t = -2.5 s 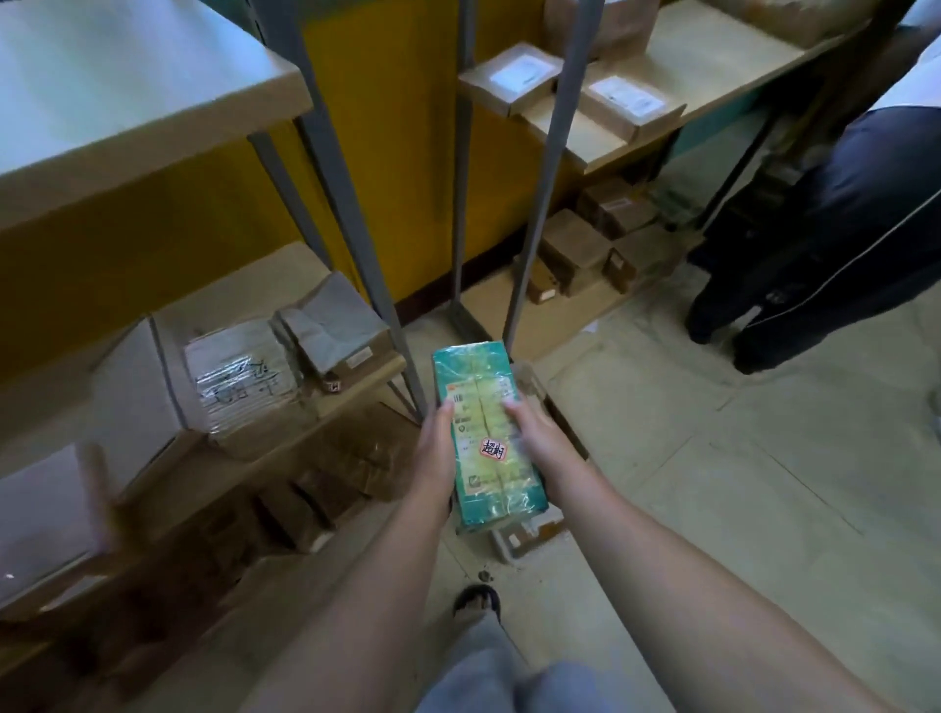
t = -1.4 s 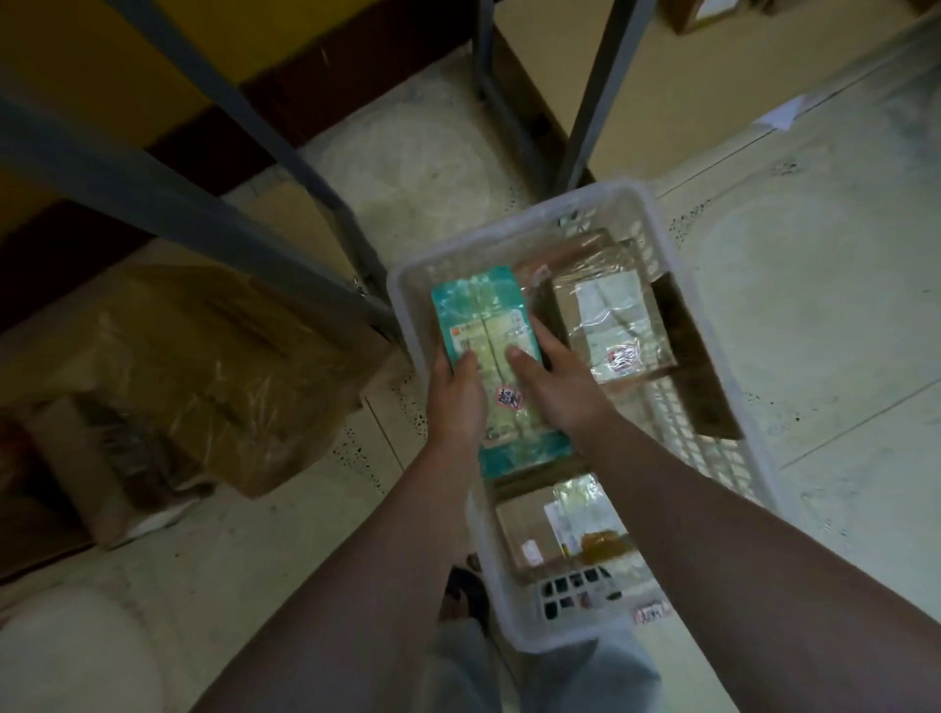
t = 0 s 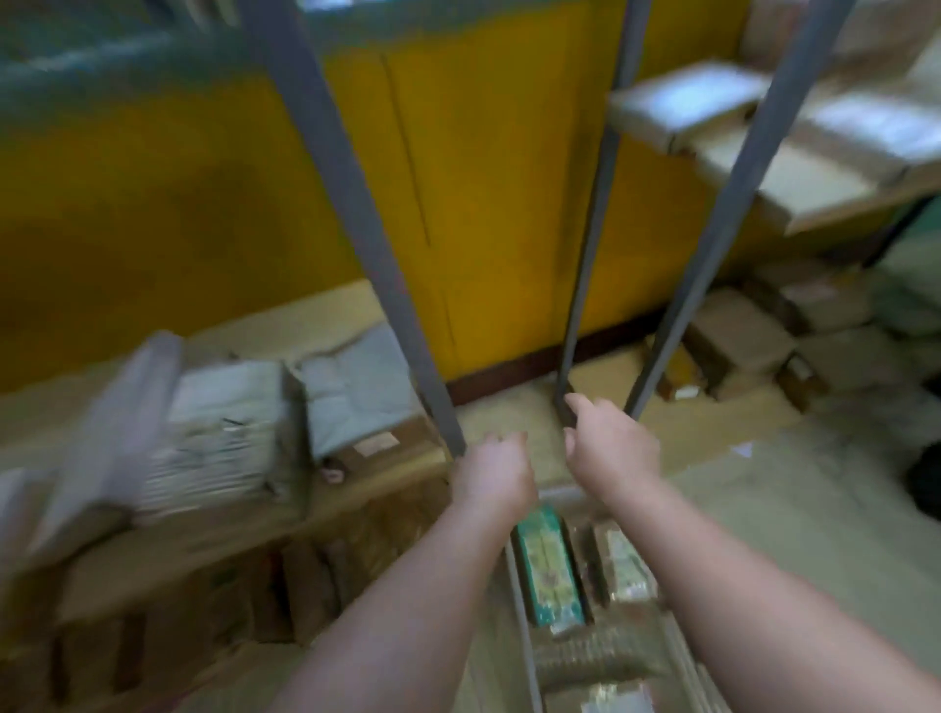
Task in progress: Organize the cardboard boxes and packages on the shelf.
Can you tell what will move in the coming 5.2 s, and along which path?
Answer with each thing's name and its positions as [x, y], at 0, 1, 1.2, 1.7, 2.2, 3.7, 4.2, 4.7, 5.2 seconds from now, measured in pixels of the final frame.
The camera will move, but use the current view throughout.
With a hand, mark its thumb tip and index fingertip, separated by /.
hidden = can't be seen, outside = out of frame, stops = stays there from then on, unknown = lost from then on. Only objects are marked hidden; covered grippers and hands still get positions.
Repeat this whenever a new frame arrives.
right hand: [571, 423]/[568, 393] outside outside outside outside outside outside outside outside

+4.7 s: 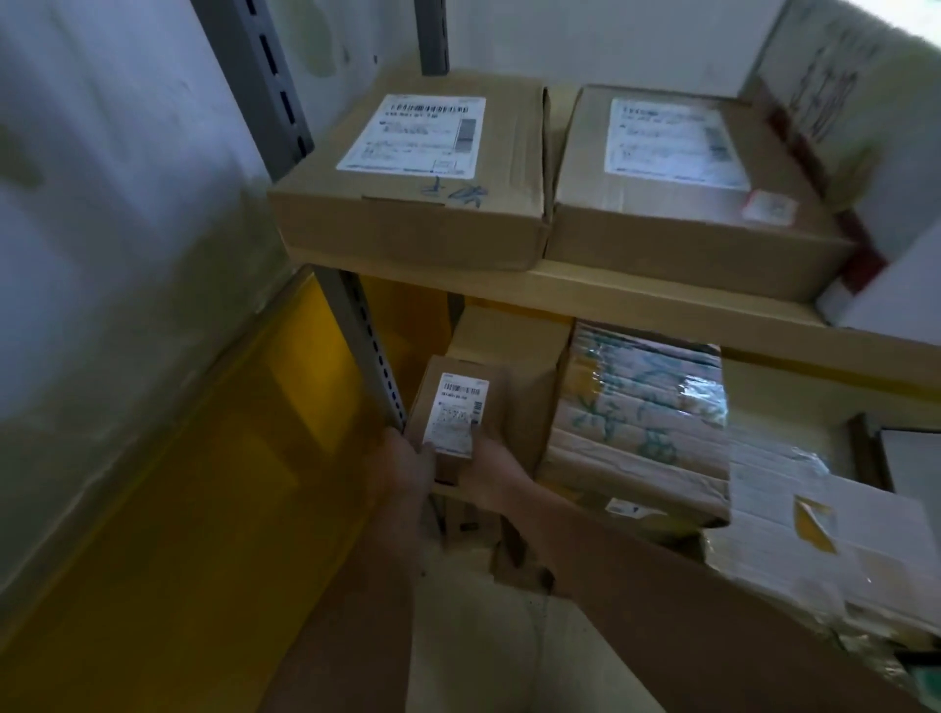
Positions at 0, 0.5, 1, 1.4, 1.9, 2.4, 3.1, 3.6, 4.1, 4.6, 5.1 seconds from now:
large taped cardboard box with green print: [640, 426] [632, 432] [627, 431] [595, 431] [634, 460] [648, 481] [622, 454] [600, 451] [622, 450] [625, 459] [634, 466]
left hand: [428, 445]/[403, 444] [570, 402]/[557, 402] [581, 401]/[546, 389] [507, 410]/[519, 435] [532, 446]/[555, 480] [616, 454]/[606, 457] [558, 416]/[564, 421] [510, 421]/[518, 401] [504, 419]/[506, 411] [505, 382]/[484, 390] [579, 373]/[563, 371]
right hand: [447, 468]/[466, 441] [693, 428]/[702, 409] [693, 438]/[684, 438] [684, 433]/[722, 400] [724, 462]/[697, 479] [790, 426]/[715, 444] [730, 436]/[695, 446] [723, 440]/[713, 428] [742, 429]/[734, 438] [758, 442]/[732, 457] [787, 439]/[750, 443]

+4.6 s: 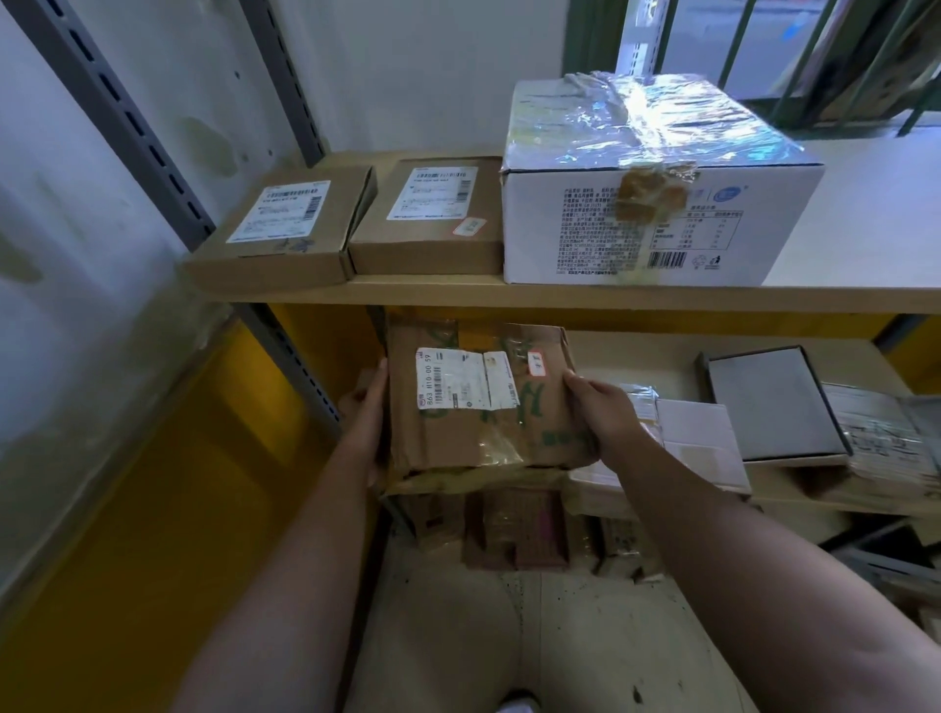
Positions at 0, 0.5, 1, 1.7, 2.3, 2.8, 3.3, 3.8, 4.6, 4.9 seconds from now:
medium taped cardboard box: [620, 448] [620, 448] [620, 448] [620, 448] [620, 448] [635, 442] [643, 419] [661, 399] [699, 425] [686, 426]
left hand: [381, 363]/[386, 379] [437, 349]/[433, 352] [476, 322]/[462, 319] [492, 338]/[479, 325] [508, 379]/[510, 354] [613, 468]/[574, 429] [603, 430]/[556, 432] [667, 383]/[615, 403] [627, 405]/[644, 424] [624, 425]/[631, 441]
right hand: [567, 375]/[557, 389] [580, 367]/[573, 379] [535, 425]/[526, 426] [527, 423]/[523, 440] [614, 439]/[616, 448] [663, 491]/[683, 502] [656, 445]/[660, 463] [685, 378]/[670, 399] [716, 403]/[687, 405] [716, 396]/[695, 402]

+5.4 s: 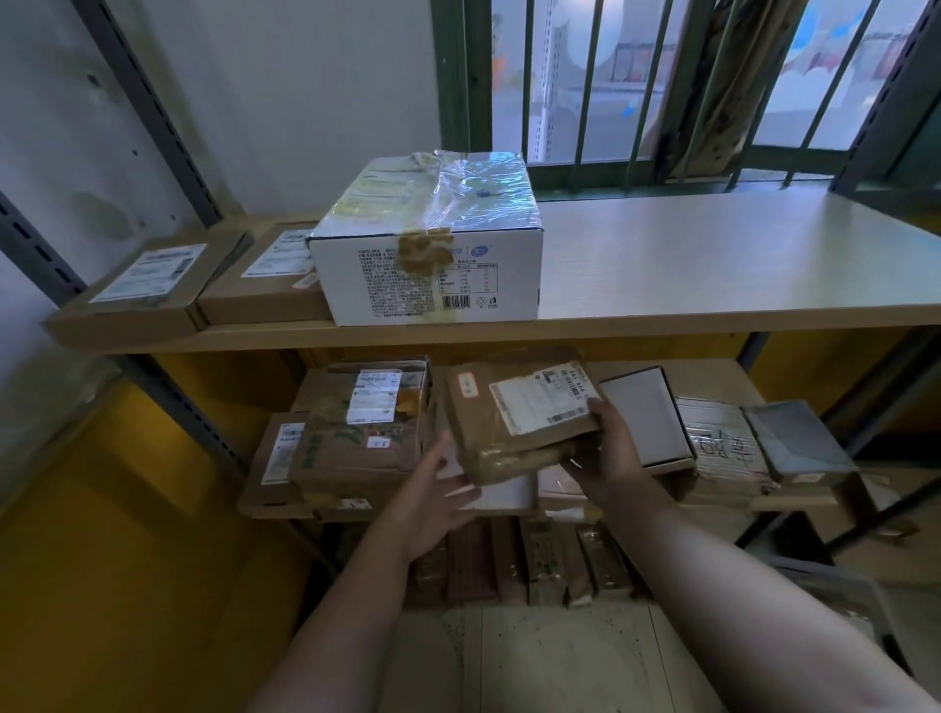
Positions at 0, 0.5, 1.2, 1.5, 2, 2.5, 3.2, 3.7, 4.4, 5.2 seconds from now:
medium taped cardboard box: [522, 416] [516, 442] [486, 433] [477, 441] [474, 450] stops
small cardboard box with blue-marked label: [562, 488] [562, 488] [562, 488] [562, 488] [562, 488] [562, 488] [562, 423] [575, 429] [572, 454] [572, 428]
left hand: [457, 431]/[461, 453] [457, 427]/[464, 436] [466, 422]/[440, 402] [469, 451]/[444, 419] [466, 472]/[446, 437] [526, 448]/[524, 438] [580, 427]/[525, 445] [532, 425]/[567, 449] [533, 450]/[535, 454] [552, 430]/[523, 417]
right hand: [584, 405]/[569, 404] [582, 409]/[564, 430] [515, 455]/[503, 457] [502, 482]/[507, 465] [499, 487]/[505, 461] [604, 467]/[614, 454] [583, 438]/[582, 454] [616, 419]/[579, 430] [617, 435]/[592, 453] [578, 465]/[586, 442]

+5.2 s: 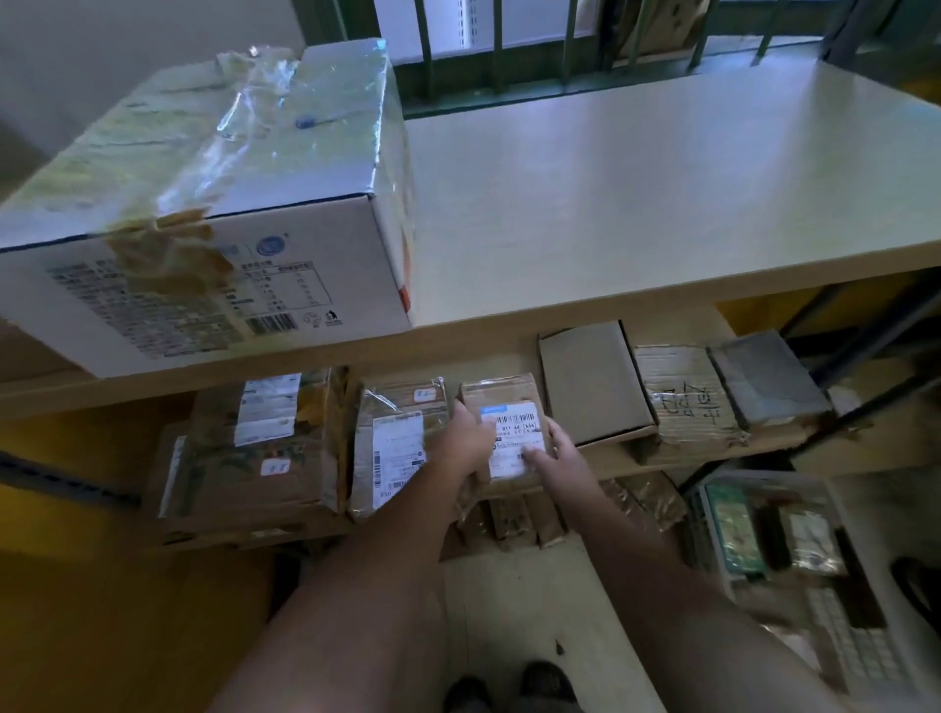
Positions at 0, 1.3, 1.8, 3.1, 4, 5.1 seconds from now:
flat cardboard mailer box with label and red sticker: [594, 384] [558, 371] [552, 409] [486, 421] stops
flat cardboard mailer box with label and two stickers: hidden [611, 382] [611, 382] [611, 382] [607, 373] [652, 369]
left hand: [490, 416]/[458, 398] [587, 386]/[564, 394] [534, 425]/[523, 400] [453, 430]/[447, 429] [584, 408]/[570, 396] [657, 382]/[647, 398]
right hand: [524, 452]/[534, 419] [588, 457]/[601, 432] [604, 432]/[620, 411] [515, 465]/[533, 424] [603, 430]/[612, 424] [645, 430]/[641, 386]

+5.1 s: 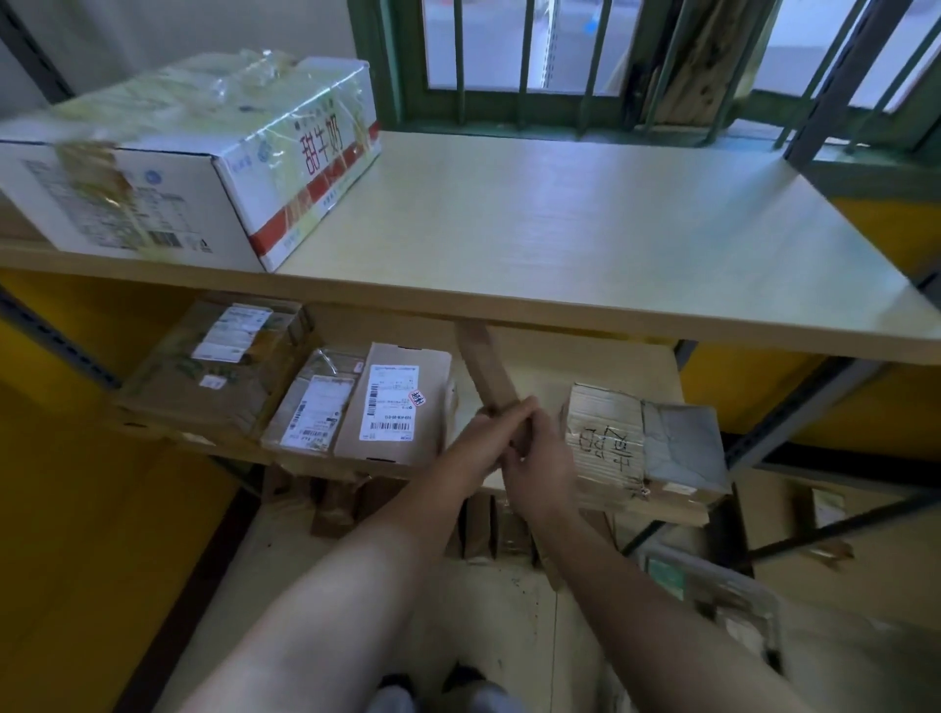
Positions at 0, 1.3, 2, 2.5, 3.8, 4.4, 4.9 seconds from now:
flat cardboard mailer box with label and red sticker: [396, 407] [399, 409] [411, 403] [466, 459] [717, 660] [670, 607] [676, 607]
flat cardboard mailer box with label and two stickers: [491, 375] [494, 435] [485, 431] [560, 507] outside [747, 636] [749, 639]
left hand: [532, 402]/[528, 418] [365, 418]/[346, 411] [370, 395]/[367, 393] [414, 439]/[419, 444] [697, 650]/[678, 631] [654, 609]/[650, 601] [659, 605]/[658, 599]
right hand: [508, 441]/[522, 404] [537, 456]/[548, 440] [523, 453]/[548, 448] [597, 537]/[626, 527] outside [769, 660]/[767, 654] [751, 660]/[775, 665]

